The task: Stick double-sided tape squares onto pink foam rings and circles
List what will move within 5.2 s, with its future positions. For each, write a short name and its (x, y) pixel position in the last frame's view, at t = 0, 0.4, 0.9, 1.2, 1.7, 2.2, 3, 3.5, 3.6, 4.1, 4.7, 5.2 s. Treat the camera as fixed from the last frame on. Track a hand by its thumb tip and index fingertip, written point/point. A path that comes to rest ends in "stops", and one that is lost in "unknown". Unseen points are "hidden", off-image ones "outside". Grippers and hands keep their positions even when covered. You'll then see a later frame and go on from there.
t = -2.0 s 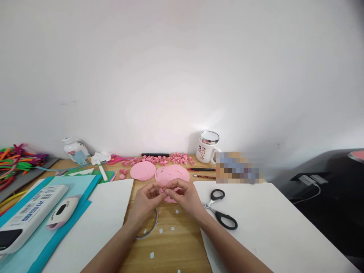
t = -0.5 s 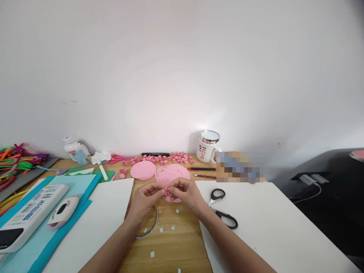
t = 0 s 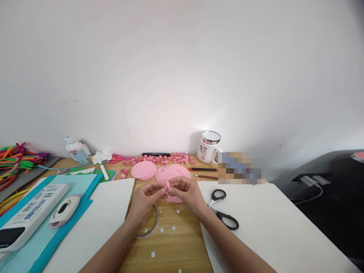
small rolled pink rose: (167, 187) (166, 189) (165, 190) (165, 189) (166, 189) (167, 190) (166, 190) (166, 188) (166, 188) (165, 190) (153, 184) (150, 183)
left hand: (167, 190)/(167, 186) (169, 193)/(167, 187) (168, 191)/(166, 188) (166, 190)/(166, 188) (167, 191)/(167, 189) (165, 192)/(167, 190) (166, 192)/(168, 188) (167, 192)/(168, 184) (166, 191)/(167, 185) (166, 192)/(172, 190) (152, 183)/(158, 184) (150, 181)/(155, 182)
right hand: (169, 190)/(170, 184) (169, 190)/(166, 191) (169, 194)/(164, 185) (168, 193)/(166, 184) (169, 190)/(164, 189) (169, 191)/(166, 191) (167, 189)/(168, 189) (168, 188)/(169, 190) (167, 189)/(168, 191) (167, 193)/(168, 193) (156, 240)/(152, 231) (150, 222)/(144, 216)

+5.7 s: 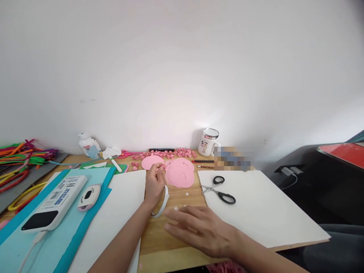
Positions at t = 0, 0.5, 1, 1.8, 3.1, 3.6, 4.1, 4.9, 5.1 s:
small rolled pink rose: (162, 168) (160, 167) (157, 167) (159, 168) (171, 174) (170, 174) (172, 174) (176, 173) (176, 173)
black-handled scissors: (217, 191) (217, 191) (198, 201) (183, 204) (222, 194) stops
small white tape square: hidden hidden hidden hidden (206, 189) (204, 188) (203, 189) (178, 174) (178, 173)
left hand: (163, 168)/(166, 166) (161, 167)/(165, 166) (160, 166)/(163, 166) (162, 166)/(164, 167) (171, 175)/(175, 175) (171, 171)/(174, 172) (173, 170)/(175, 171) (176, 172)/(178, 170) (176, 171)/(178, 170)
right hand: (187, 223)/(168, 219) (227, 193)/(212, 186) (195, 218)/(185, 188) (178, 216)/(181, 213) (229, 197)/(215, 188) (208, 187)/(206, 188) (208, 184)/(208, 188) (181, 174)/(179, 176) (182, 174)/(180, 178)

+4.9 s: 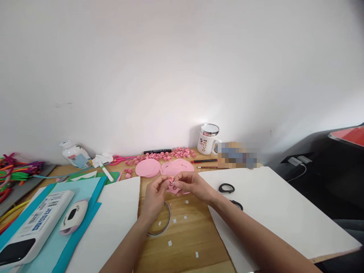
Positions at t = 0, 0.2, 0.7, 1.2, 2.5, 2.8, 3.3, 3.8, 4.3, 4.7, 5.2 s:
left hand: (171, 180)/(174, 177) (172, 180)/(175, 176) (173, 182)/(176, 178) (174, 182)/(178, 180) (175, 184)/(181, 182) (175, 182)/(179, 181) (175, 183)/(179, 181) (175, 183)/(179, 182) (175, 183)/(179, 182) (168, 177)/(169, 176) (173, 180)/(176, 183)
right hand: (177, 184)/(175, 186) (178, 184)/(176, 188) (178, 186)/(176, 190) (176, 188)/(177, 191) (174, 188)/(174, 190) (176, 186)/(173, 189) (175, 186)/(173, 189) (175, 188)/(174, 190) (176, 186)/(174, 190) (172, 203)/(174, 203) (179, 183)/(175, 185)

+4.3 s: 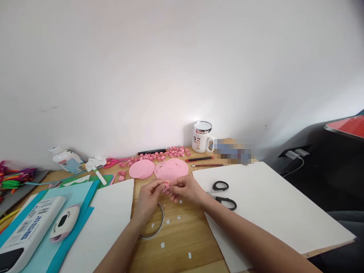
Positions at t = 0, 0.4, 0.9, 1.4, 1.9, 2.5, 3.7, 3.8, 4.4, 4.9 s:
small rolled pink rose: (166, 185) (158, 180) (164, 182) (166, 183) stops
left hand: (167, 184)/(171, 184) (159, 179)/(161, 178) (164, 182)/(168, 184) (167, 183)/(170, 187) (168, 183)/(171, 180) (170, 186)/(172, 180) (169, 184)/(173, 182) (167, 183)/(171, 179) (166, 181)/(171, 183) (164, 179)/(171, 187)
right hand: (167, 188)/(167, 192) (163, 205)/(166, 205) (170, 185)/(167, 186) (171, 184)/(169, 184) (169, 185)/(166, 183) (171, 184)/(169, 184) stops

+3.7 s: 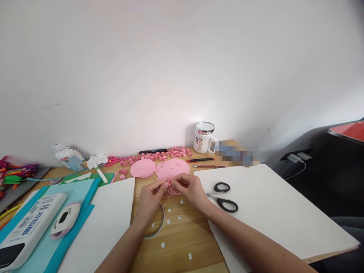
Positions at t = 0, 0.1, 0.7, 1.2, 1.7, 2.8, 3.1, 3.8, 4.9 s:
small rolled pink rose: (169, 183) (168, 182) (168, 183) (168, 182) (170, 158) hidden hidden hidden hidden
pink spiral-cut ring: hidden hidden hidden hidden (173, 182) (176, 184) (177, 185) (174, 174) (169, 199)
left hand: (170, 184)/(174, 182) (168, 183)/(172, 179) (168, 181)/(172, 183) (166, 179)/(172, 187) (160, 182)/(163, 176) (165, 187)/(167, 179) (170, 190)/(168, 177) (161, 178)/(158, 172) (166, 182)/(168, 181)
right hand: (172, 182)/(171, 185) (171, 183)/(169, 183) (172, 185)/(170, 185) (173, 183)/(170, 184) (172, 158)/(171, 161) (178, 189)/(178, 176) (176, 193)/(175, 177) (178, 173)/(176, 172) (171, 185)/(168, 181)

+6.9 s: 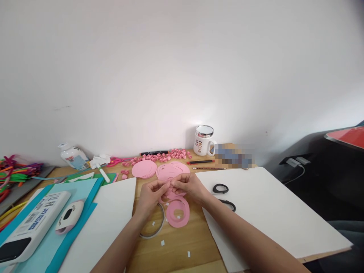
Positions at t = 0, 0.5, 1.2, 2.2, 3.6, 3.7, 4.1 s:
right hand: (173, 183)/(172, 184) (175, 183)/(172, 177) stops

